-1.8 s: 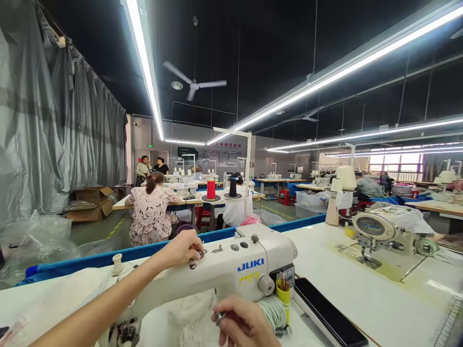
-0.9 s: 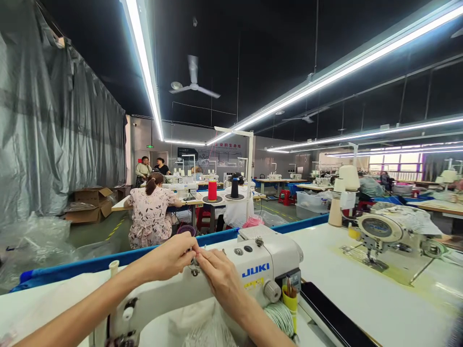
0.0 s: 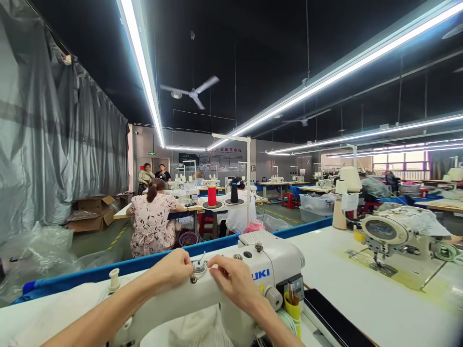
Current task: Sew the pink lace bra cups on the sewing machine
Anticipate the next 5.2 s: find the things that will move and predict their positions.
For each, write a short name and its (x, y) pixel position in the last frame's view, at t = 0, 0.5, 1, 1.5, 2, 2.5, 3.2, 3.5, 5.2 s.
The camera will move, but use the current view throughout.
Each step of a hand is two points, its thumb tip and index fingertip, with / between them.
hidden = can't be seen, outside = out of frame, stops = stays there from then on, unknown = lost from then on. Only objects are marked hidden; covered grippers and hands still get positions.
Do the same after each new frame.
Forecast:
left hand: (196, 267)/(189, 274) (194, 270)/(197, 275) (198, 269)/(205, 270) (187, 285)/(197, 285) (190, 282)/(198, 279) (186, 284)/(202, 264) (183, 286)/(199, 267) stops
right hand: (215, 267)/(210, 270) (217, 268)/(215, 275) (218, 261)/(216, 266) (213, 258)/(210, 264) (208, 251)/(204, 258) (209, 255)/(202, 254) (222, 267)/(219, 257) (251, 225)/(254, 225) outside

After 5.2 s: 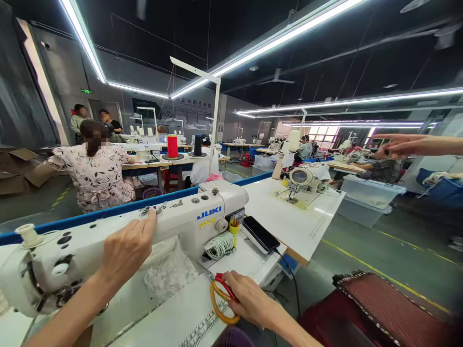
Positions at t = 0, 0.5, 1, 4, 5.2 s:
red and yellow handled scissors: (223, 294) (212, 273) (194, 242) (222, 292) (222, 292)
left hand: (140, 225)/(154, 210) (138, 221)/(151, 219) (140, 219)/(152, 220) outside unknown

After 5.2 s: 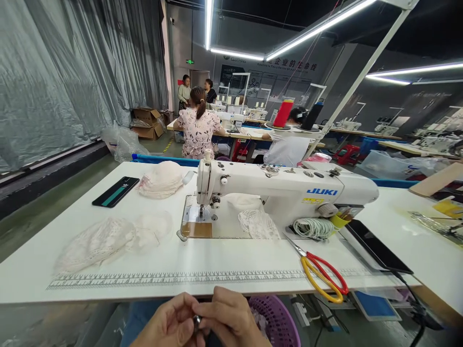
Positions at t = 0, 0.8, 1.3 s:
metal bobbin case: (198, 322) (191, 302) (192, 295)
left hand: (194, 324)/(199, 321) (193, 301)/(194, 295) (192, 298)/(187, 297)
right hand: (204, 322)/(193, 311) (206, 302)/(201, 305) (200, 303)/(197, 308)

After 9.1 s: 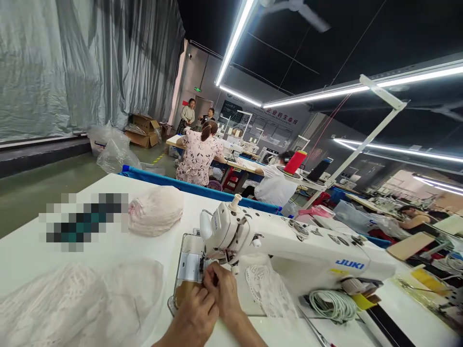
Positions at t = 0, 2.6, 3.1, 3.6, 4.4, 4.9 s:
pink lace bra cup: (135, 297) (135, 297) (129, 298) outside outside outside
left hand: (211, 304)/(212, 317) (202, 327)/(193, 343) (147, 336)/(165, 316) (160, 332)/(169, 321) outside outside

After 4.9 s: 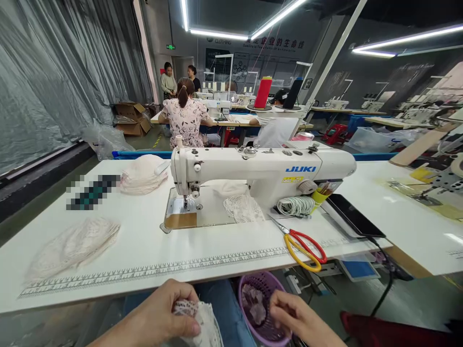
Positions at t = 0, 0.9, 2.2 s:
pink lace bra cup: (200, 323) (193, 332) (190, 338)
left hand: (200, 328)/(192, 313) (198, 314)/(195, 333) (196, 338)/(195, 343)
right hand: (266, 305)/(272, 320) (206, 329)/(206, 334) (197, 344)/(209, 342)

